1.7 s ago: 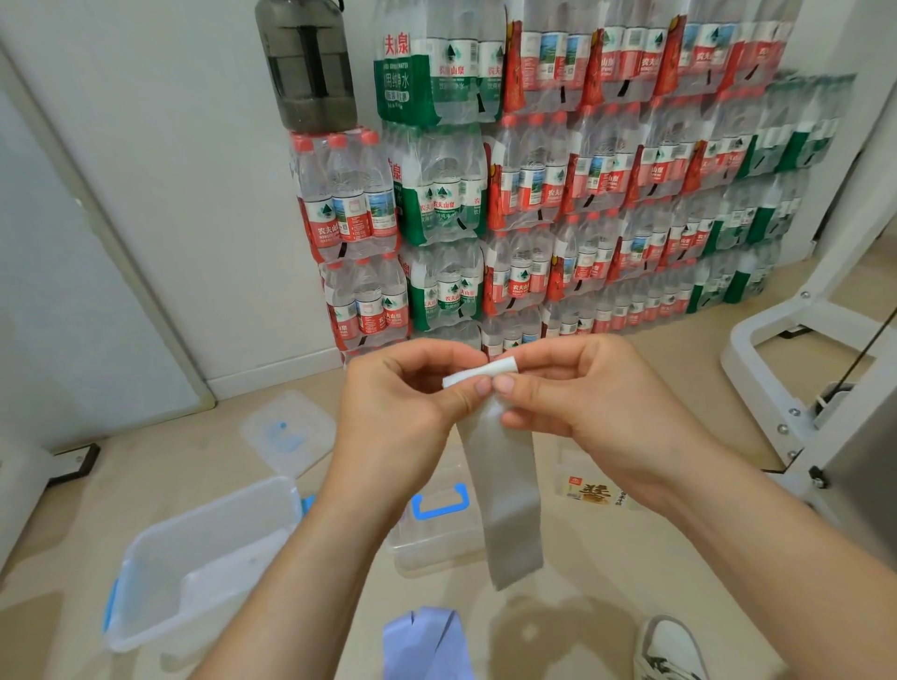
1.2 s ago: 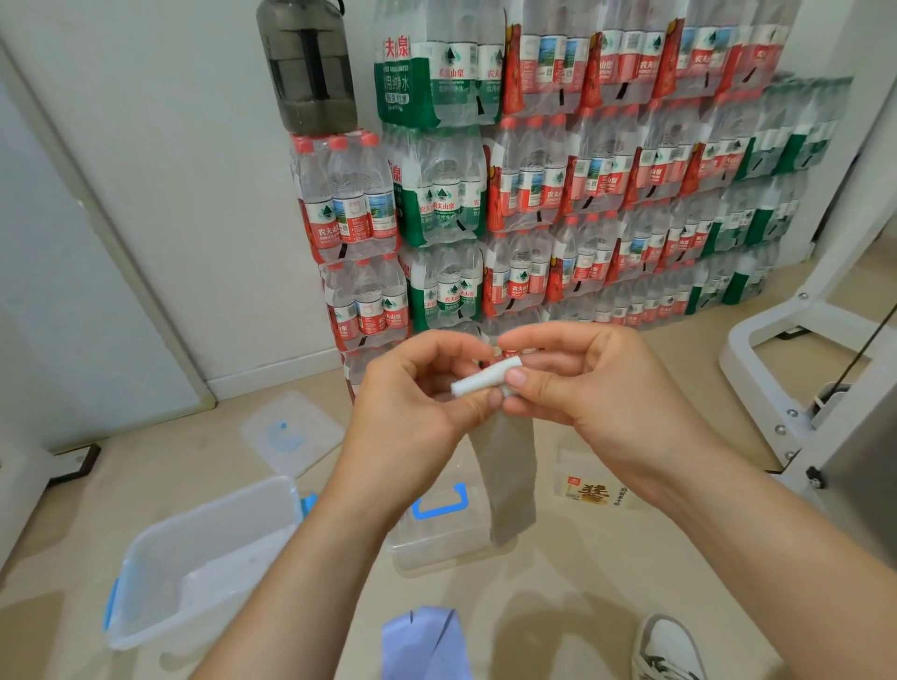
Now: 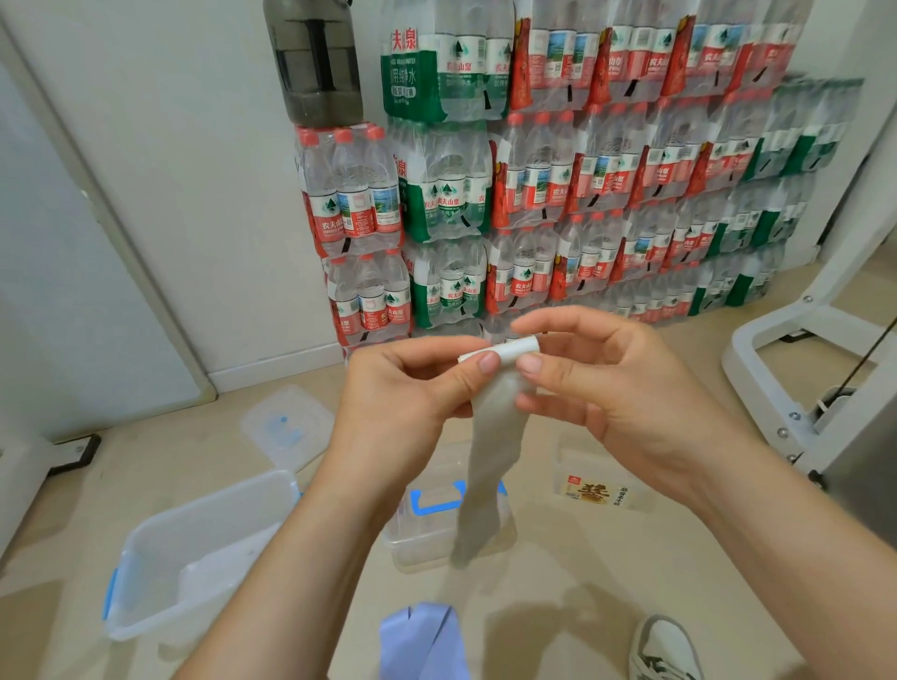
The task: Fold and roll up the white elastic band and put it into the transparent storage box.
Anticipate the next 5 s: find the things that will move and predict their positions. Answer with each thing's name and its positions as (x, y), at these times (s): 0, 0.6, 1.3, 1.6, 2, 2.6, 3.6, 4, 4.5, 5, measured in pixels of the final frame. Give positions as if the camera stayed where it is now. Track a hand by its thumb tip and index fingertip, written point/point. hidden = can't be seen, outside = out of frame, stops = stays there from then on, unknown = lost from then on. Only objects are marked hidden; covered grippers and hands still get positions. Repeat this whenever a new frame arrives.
white elastic band: (496, 414) (499, 421) (528, 433) (511, 429) (496, 400) (486, 399) (500, 413) stops
left hand: (494, 357)/(499, 347) (493, 370)/(492, 343) (534, 479)/(554, 376) (514, 463)/(534, 335) (483, 367)/(488, 349) (469, 386)/(470, 346) (488, 366)/(486, 344) (491, 377)/(491, 347) (502, 382)/(498, 350) (487, 366)/(483, 342)
right hand: (522, 366)/(508, 335) (503, 372)/(478, 360) (518, 395)/(488, 355) (507, 395)/(478, 365) (510, 359)/(506, 336) (508, 367)/(498, 345) (488, 383)/(489, 337) (499, 388)/(483, 359) (510, 365)/(519, 341) (493, 382)/(478, 363)

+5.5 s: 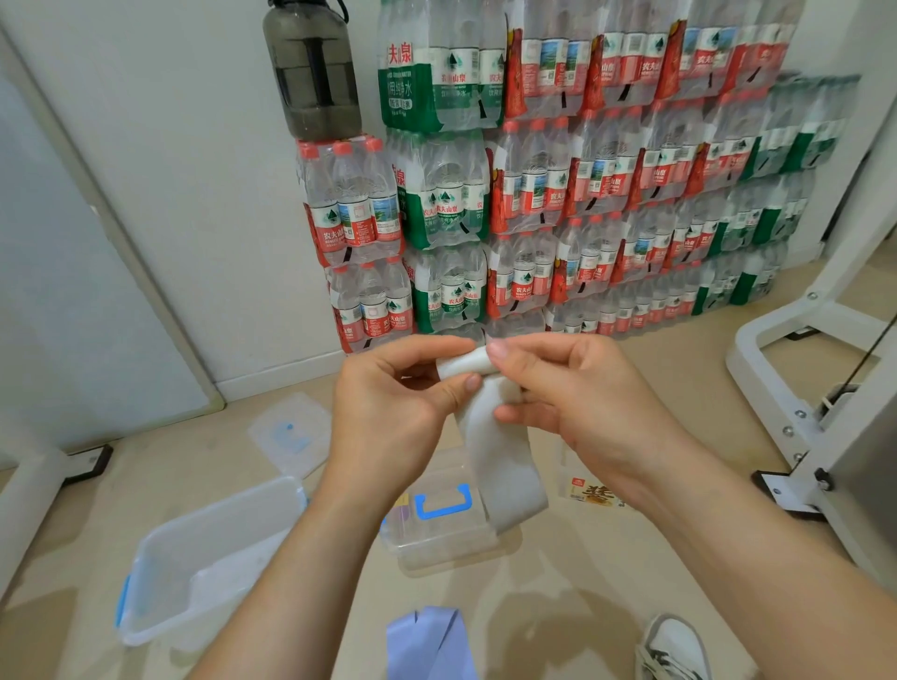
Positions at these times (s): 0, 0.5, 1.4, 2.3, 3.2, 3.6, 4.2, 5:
white elastic band: (488, 414) (486, 411) (492, 409) (497, 396) (513, 443) (513, 431) (508, 451) (504, 430)
left hand: (480, 378)/(480, 342) (481, 365)/(487, 354) (485, 376)/(485, 360) (500, 388)/(483, 351) (516, 480)/(533, 375) (525, 484)/(545, 376) (503, 486)/(536, 389) (531, 464)/(527, 353)
right hand: (486, 352)/(474, 354) (488, 363)/(512, 336) (491, 384)/(494, 351) (497, 361)/(477, 358) (495, 410)/(486, 382) (508, 414)/(501, 369) (497, 419)/(503, 387) (503, 389)/(482, 371)

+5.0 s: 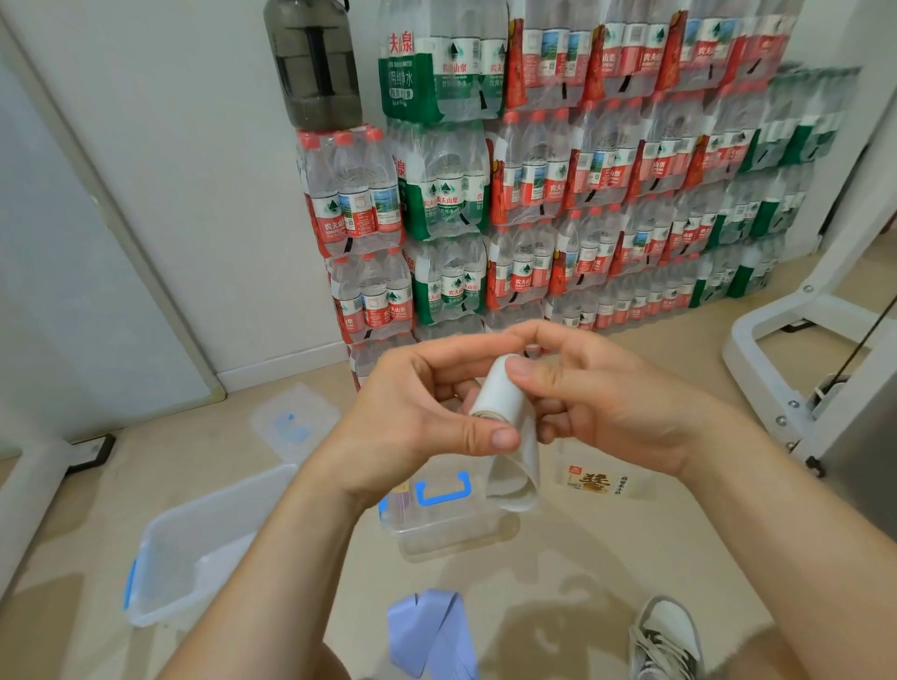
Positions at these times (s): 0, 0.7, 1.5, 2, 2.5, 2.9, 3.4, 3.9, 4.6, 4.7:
white elastic band: (505, 409) (509, 427) (505, 409) (498, 412) (494, 400) (487, 411) (494, 372) (503, 392) (518, 354) (515, 358)
left hand: (531, 438)/(527, 337) (517, 465)/(539, 350) (508, 463)/(528, 351) (503, 453)/(529, 352) (491, 441)/(518, 348) (484, 429)/(532, 363) (526, 440)/(515, 335) (521, 437)/(534, 360) (540, 392)/(504, 338) (542, 393)/(500, 340)
right hand: (504, 371)/(483, 355) (493, 377)/(490, 361) (511, 408)/(495, 365) (509, 416)/(503, 360) (515, 413)/(500, 338) (496, 417)/(483, 349) (516, 376)/(507, 316) (491, 379)/(496, 334) (508, 373)/(520, 293) (502, 386)/(513, 301)

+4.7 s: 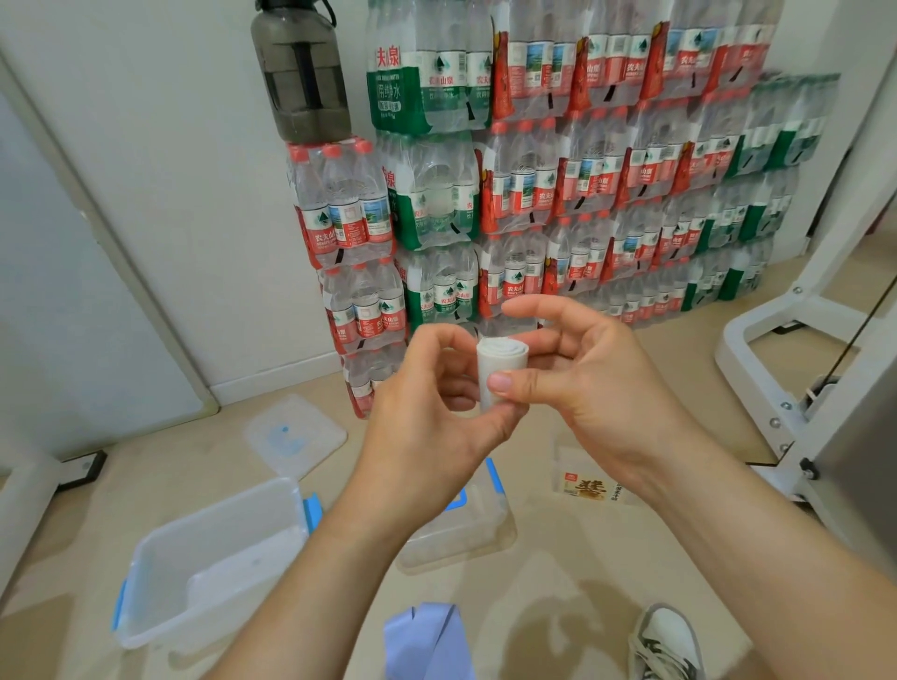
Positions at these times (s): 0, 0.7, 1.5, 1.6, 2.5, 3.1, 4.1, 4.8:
white elastic band: (500, 369) (474, 360) (582, 407) (656, 451) (891, 482) (646, 410) (566, 445) (570, 450)
left hand: (528, 404)/(485, 352) (491, 381)/(476, 345) (626, 434)/(616, 373) (750, 499)/(720, 424) (880, 529)/(874, 453) (556, 434)/(561, 425) (562, 437)/(563, 414) (562, 440)/(561, 415)
right hand: (487, 397)/(497, 312) (491, 390)/(488, 359) (699, 369)/(622, 418) (780, 481)/(667, 406) outside (640, 417)/(639, 407) (563, 447)/(570, 446) (566, 452)/(567, 450)

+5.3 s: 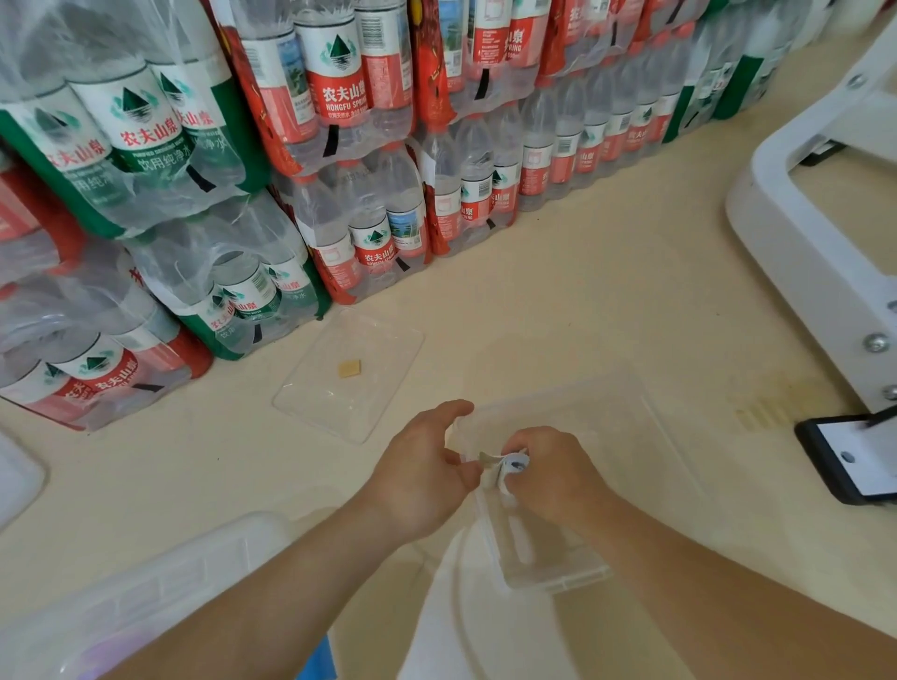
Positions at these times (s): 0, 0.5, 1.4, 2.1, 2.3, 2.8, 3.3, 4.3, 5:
white elastic band: (512, 467) (528, 414) (516, 429) (499, 460) (497, 457) (493, 455) (501, 467) stops
clear lid with yellow sticker: (349, 373) (349, 373) (349, 373) (349, 373) (349, 373) (349, 373) (349, 373) (347, 403) (454, 215)
left hand: (477, 457)/(474, 395) (552, 440)/(546, 386) (514, 429)/(507, 431) (449, 446)/(473, 416) (450, 448)/(472, 412) (456, 460)/(478, 420) (444, 453)/(471, 415) (386, 463)/(387, 475) (318, 256)/(336, 212)
right hand: (514, 476)/(504, 468) (536, 409)/(510, 417) (496, 456)/(491, 429) (505, 473)/(497, 473) (508, 470)/(517, 480) (515, 454)/(504, 447) (511, 461)/(514, 439) (384, 484)/(376, 441) (581, 241)/(640, 165)

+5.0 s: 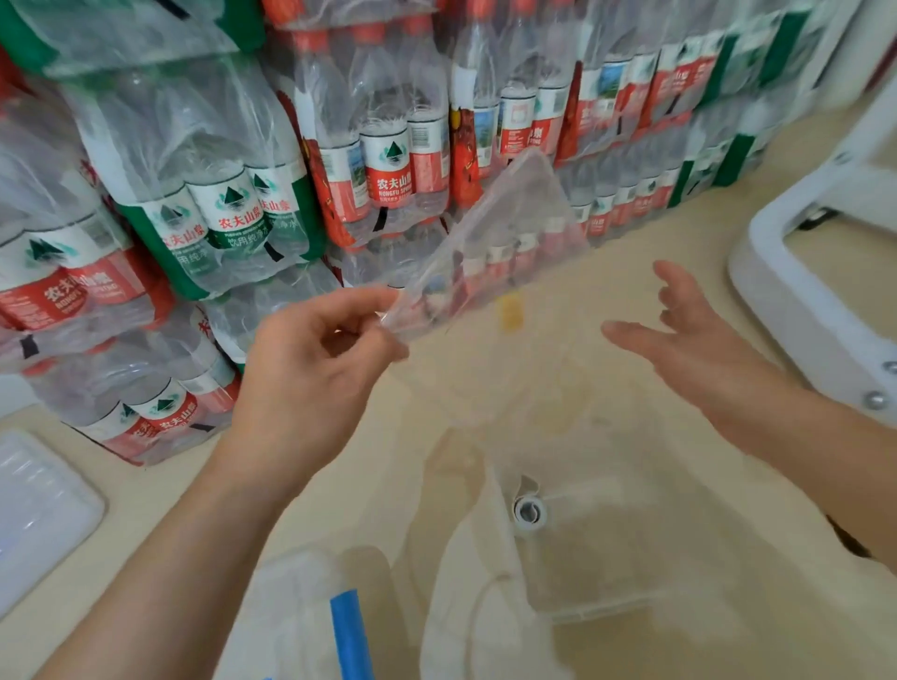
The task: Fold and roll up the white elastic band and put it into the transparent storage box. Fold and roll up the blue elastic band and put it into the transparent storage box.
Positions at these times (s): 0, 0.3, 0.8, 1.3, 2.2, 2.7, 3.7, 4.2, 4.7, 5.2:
clear lid with yellow sticker: (498, 301) (607, 417) (614, 510) (601, 518) (597, 538) (595, 539) (593, 550) stops
left hand: (394, 332)/(407, 299) (466, 395)/(460, 373) (543, 512)/(515, 476) (525, 546)/(500, 492) (500, 457)/(503, 480) (496, 459)/(495, 483) unknown
right hand: (596, 317)/(643, 255) (744, 403)/(729, 409) (732, 543)/(716, 513) (711, 538)/(707, 561) (666, 455)/(667, 471) (657, 458)/(671, 470) unknown

